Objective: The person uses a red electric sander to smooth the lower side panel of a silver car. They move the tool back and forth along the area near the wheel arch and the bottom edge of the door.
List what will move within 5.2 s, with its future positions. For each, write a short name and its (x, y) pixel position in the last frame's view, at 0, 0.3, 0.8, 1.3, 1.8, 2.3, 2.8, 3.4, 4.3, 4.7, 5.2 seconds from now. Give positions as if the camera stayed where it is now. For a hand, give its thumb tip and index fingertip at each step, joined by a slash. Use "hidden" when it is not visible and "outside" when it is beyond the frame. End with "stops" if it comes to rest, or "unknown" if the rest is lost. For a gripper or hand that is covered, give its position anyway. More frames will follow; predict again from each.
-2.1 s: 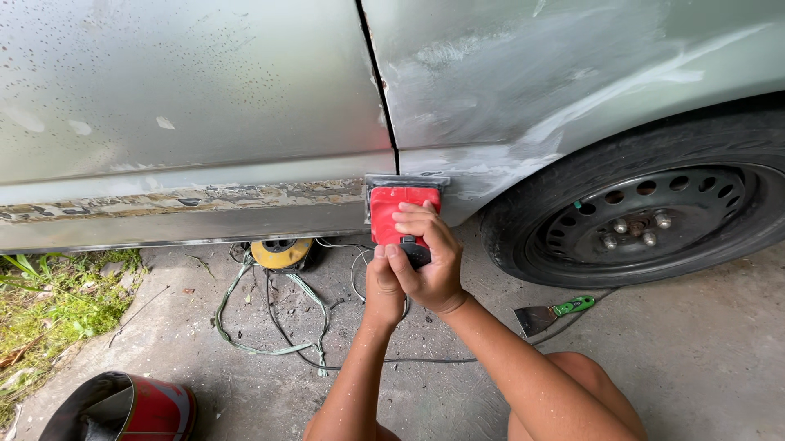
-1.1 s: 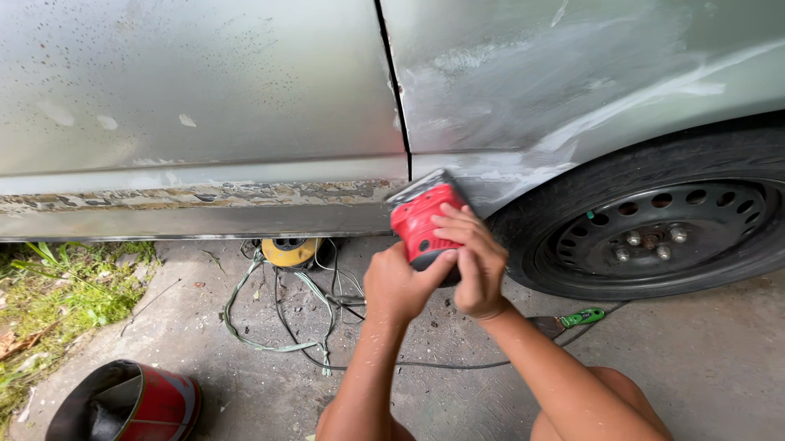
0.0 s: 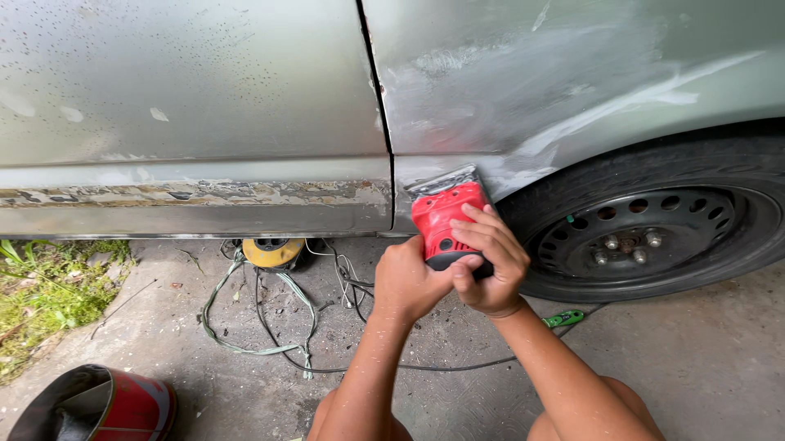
red electric sander: (450, 218) (382, 224) (456, 219) (397, 218) (431, 217) (440, 218) (390, 222) (445, 220) (433, 218) (414, 217) (409, 219)
left hand: (475, 261)/(431, 266) (398, 267)/(361, 274) (473, 265)/(430, 265) (415, 259)/(380, 268) (451, 264)/(411, 264) (460, 259)/(420, 262) (403, 257)/(368, 269) (464, 262)/(421, 267) (453, 255)/(413, 264) (433, 254)/(396, 264) (431, 255)/(395, 267)
right hand: (451, 265)/(450, 235) (392, 262)/(384, 241) (468, 260)/(460, 234) (413, 256)/(395, 233) (442, 264)/(434, 231) (451, 266)/(444, 232) (392, 269)/(387, 233) (451, 277)/(445, 234) (438, 273)/(431, 234) (419, 272)/(409, 235) (416, 267)/(407, 236)

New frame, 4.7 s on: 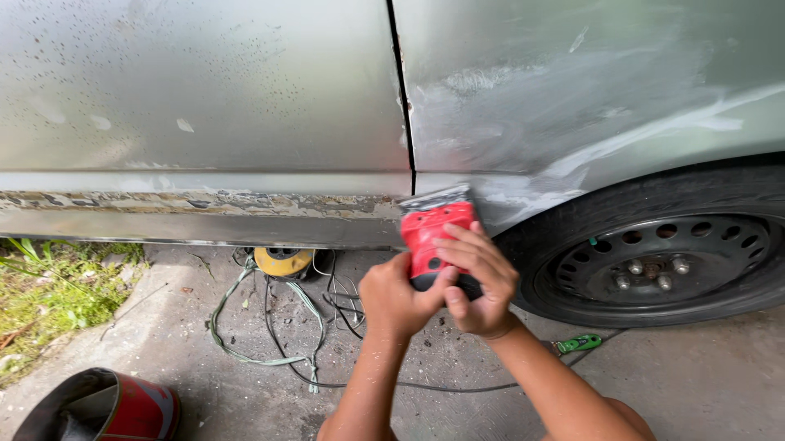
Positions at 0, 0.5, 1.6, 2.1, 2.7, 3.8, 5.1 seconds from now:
red electric sander: (439, 236) (433, 238) (408, 238) (496, 243) (470, 267) (484, 250) (465, 267)
left hand: (456, 274)/(416, 283) (454, 275)/(416, 285) (423, 271)/(391, 286) (517, 286)/(462, 281) (488, 274)/(449, 265) (485, 319)/(479, 250) (456, 330)/(430, 263)
right hand: (445, 295)/(434, 255) (442, 290)/(432, 256) (414, 285)/(404, 257) (527, 279)/(504, 257) (496, 265)/(482, 254) (508, 283)/(495, 262) (494, 325)/(495, 289)

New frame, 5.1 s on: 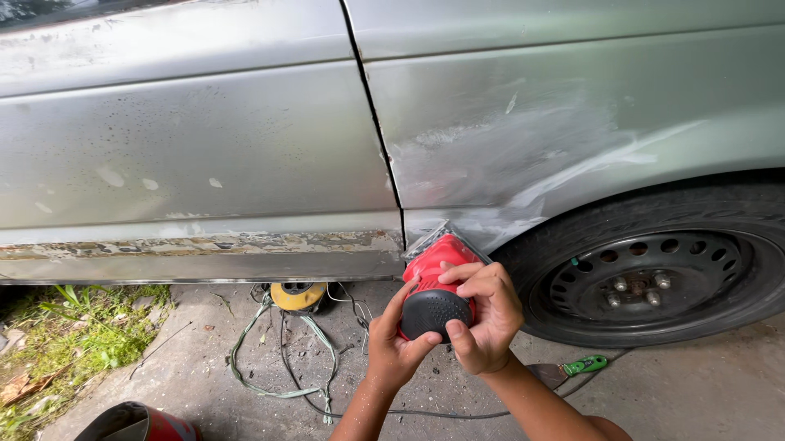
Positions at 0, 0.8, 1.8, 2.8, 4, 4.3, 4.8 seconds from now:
red electric sander: (439, 282) (434, 276) (448, 261) (427, 260) (414, 266) (462, 267) (442, 266)
left hand: (438, 337)/(418, 283) (440, 328)/(417, 280) (453, 314)/(431, 270) (442, 315)/(420, 263) (432, 316)/(410, 261) (482, 326)/(459, 263) (460, 322)/(437, 262)
right hand: (453, 322)/(458, 296) (439, 306)/(453, 280) (445, 286)/(451, 274) (427, 290)/(422, 279) (415, 298)/(409, 282) (465, 303)/(462, 283) (441, 301)/(437, 284)

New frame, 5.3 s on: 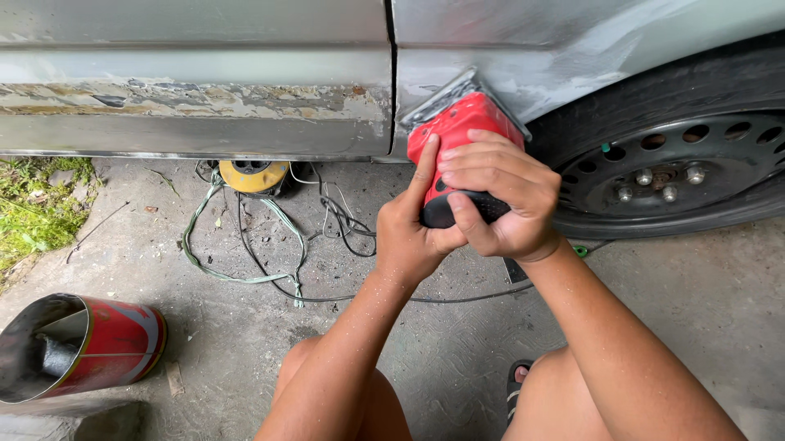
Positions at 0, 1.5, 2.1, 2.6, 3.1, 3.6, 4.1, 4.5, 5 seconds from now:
red electric sander: (466, 147) (514, 154) (506, 151) (507, 153) (507, 151) (526, 155) (526, 152) (533, 154) (550, 154)
left hand: (472, 217)/(430, 142) (529, 228)/(486, 141) (524, 225)/(481, 141) (526, 228)/(487, 141) (529, 224)/(487, 138) (544, 230)/(508, 140) (548, 230)/(508, 139) (553, 232)/(512, 142) (571, 233)/(524, 144)
right hand: (448, 190)/(442, 183) (486, 180)/(489, 195) (480, 177)/(483, 196) (487, 177)/(490, 195) (492, 173)/(493, 190) (516, 173)/(515, 189) (520, 169)/(516, 189) (525, 174)/(521, 193) (541, 174)/(537, 195)

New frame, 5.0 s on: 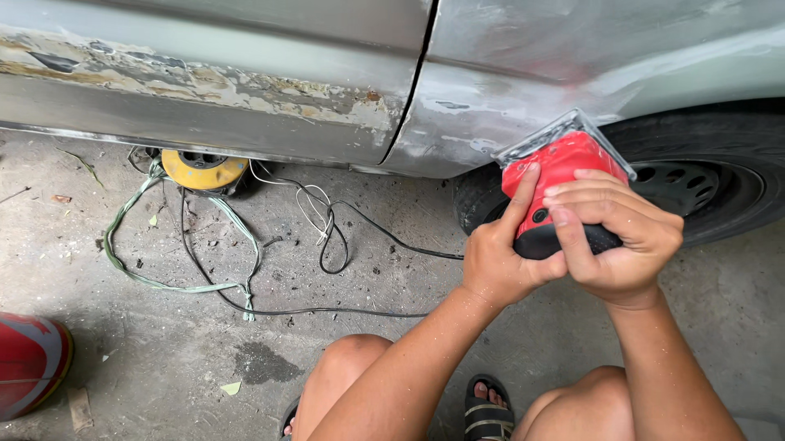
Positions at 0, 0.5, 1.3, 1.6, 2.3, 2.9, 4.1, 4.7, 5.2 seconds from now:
red electric sander: (563, 183) (500, 166) (523, 170) (526, 173) (597, 206) (519, 171) (488, 159) (536, 168) (457, 144)
left hand: (573, 257)/(529, 170) (511, 238)/(466, 153) (533, 243)/(485, 157) (529, 241)/(483, 160) (578, 288)/(550, 201) (525, 248)/(487, 163) (504, 228)/(453, 142) (565, 233)/(504, 146) (485, 208)/(421, 128)
right hand: (562, 201)/(555, 220) (497, 189)/(490, 207) (521, 190)/(513, 209) (518, 197)/(513, 214) (584, 227)/(572, 233) (517, 197)/(513, 215) (484, 166)/(484, 189) (549, 161)/(541, 187) (450, 142)/(457, 170)

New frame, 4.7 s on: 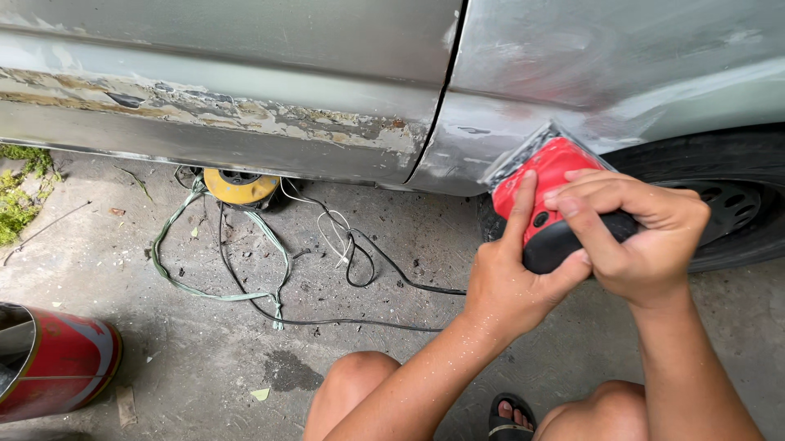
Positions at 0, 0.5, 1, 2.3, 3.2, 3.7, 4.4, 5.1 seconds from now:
red electric sander: (558, 195) (480, 173) (530, 183) (521, 181) (528, 189) (584, 206) stops
left hand: (587, 258)/(526, 171) (507, 233)/(446, 155) (561, 243)/(498, 163) (552, 238)/(480, 160) (517, 257)/(479, 180) (584, 282)/(545, 195) (571, 277)/(532, 193) (572, 282)/(531, 193)
right hand: (571, 189)/(563, 213) (473, 173)/(480, 199) (529, 177)/(531, 202) (508, 179)/(522, 204) (510, 216)/(515, 236) (574, 234)/(574, 251) (566, 232)/(566, 248) (572, 236)/(567, 248)

